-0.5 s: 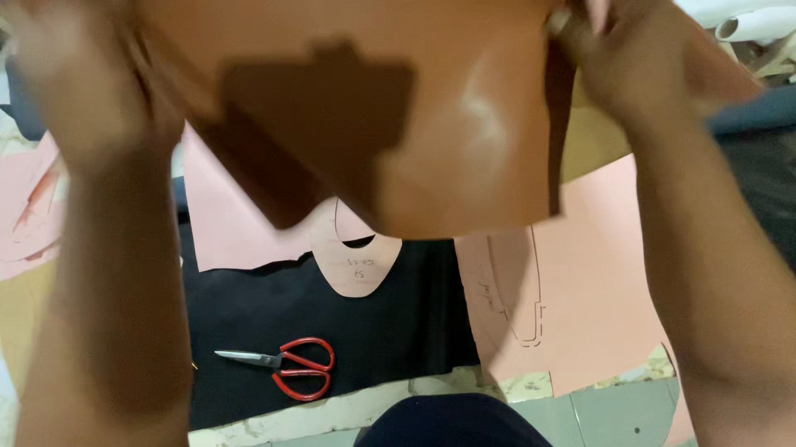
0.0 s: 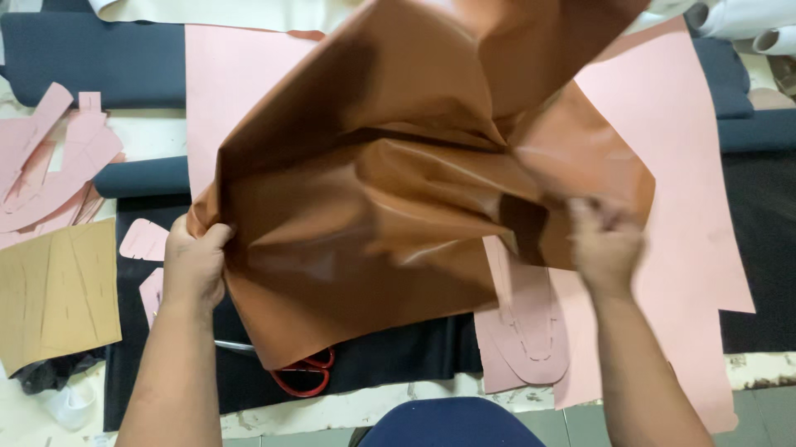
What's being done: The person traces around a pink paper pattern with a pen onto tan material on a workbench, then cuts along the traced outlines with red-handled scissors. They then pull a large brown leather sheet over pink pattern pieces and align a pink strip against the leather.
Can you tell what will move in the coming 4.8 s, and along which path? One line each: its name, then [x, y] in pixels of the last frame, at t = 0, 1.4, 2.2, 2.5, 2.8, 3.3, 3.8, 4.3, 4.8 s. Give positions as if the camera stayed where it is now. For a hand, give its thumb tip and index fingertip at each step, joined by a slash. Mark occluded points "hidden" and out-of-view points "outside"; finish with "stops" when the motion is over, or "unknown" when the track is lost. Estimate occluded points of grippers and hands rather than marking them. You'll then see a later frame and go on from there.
large brown leather sheet: [417, 180] [398, 118] [399, 160] [402, 168] [404, 174] [396, 174] [420, 179] stops
narrow pink paper strip: hidden hidden [476, 252] [502, 227] [545, 231] [613, 183] [509, 283] [498, 286] [515, 280]
left hand: [229, 224]/[224, 198] [328, 127]/[313, 102] [428, 342]/[438, 291] [427, 333]/[440, 310] [443, 346]/[441, 329] [477, 322]/[481, 280] [482, 325]/[479, 274] [450, 334]/[446, 304] [197, 315]/[181, 316]
right hand: [577, 204]/[588, 207] [568, 132]/[568, 131] [463, 273]/[484, 254] [486, 251]/[484, 246] [530, 233]/[527, 238] [591, 201]/[614, 198] [515, 281]/[513, 265] [497, 279]/[504, 260] [511, 273]/[519, 255]

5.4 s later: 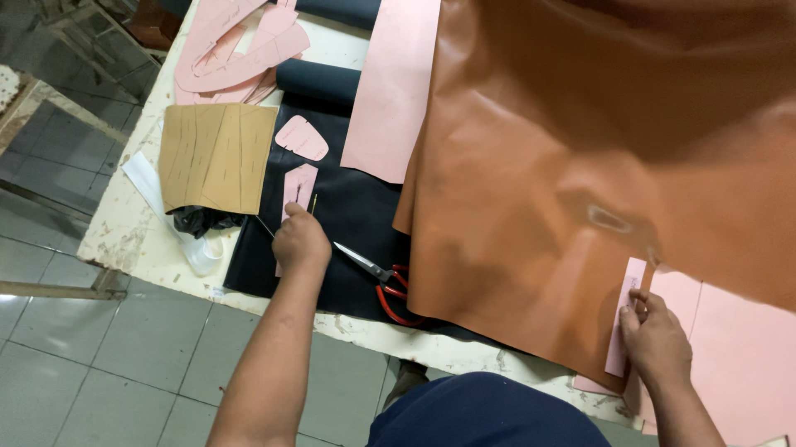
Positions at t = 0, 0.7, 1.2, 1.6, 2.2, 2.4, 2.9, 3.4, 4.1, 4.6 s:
large brown leather sheet: [603, 161] [603, 161] [603, 161] [603, 161] [590, 190] [594, 183] [599, 182] [576, 179] [609, 199] [599, 202]
narrow pink paper strip: [626, 317] [618, 317] [616, 317] [611, 319] [604, 330] [611, 322] [617, 319] [615, 319] [622, 326] [622, 323]
thin gold pen: [312, 206] [376, 214] [440, 222] [669, 355] [639, 355] [670, 337] [747, 290] outside [656, 347] [666, 353]
thin black pen: [266, 227] [270, 247] stops
left hand: [305, 222]/[295, 217] [313, 199]/[299, 187] [431, 212]/[423, 209] [593, 347]/[604, 321] [583, 365]/[601, 322] [595, 359]/[611, 314] [602, 352]/[613, 310] [601, 355]/[611, 304] [605, 357]/[621, 312] [607, 350]/[622, 306]
right hand: [625, 309]/[638, 295] [618, 309]/[632, 296] [596, 326]/[602, 301] [674, 337]/[652, 329] [617, 350]/[634, 321] [629, 333]/[643, 306] [673, 307]/[689, 290] [776, 246]/[783, 249] [629, 347]/[630, 324] [631, 341]/[633, 315]

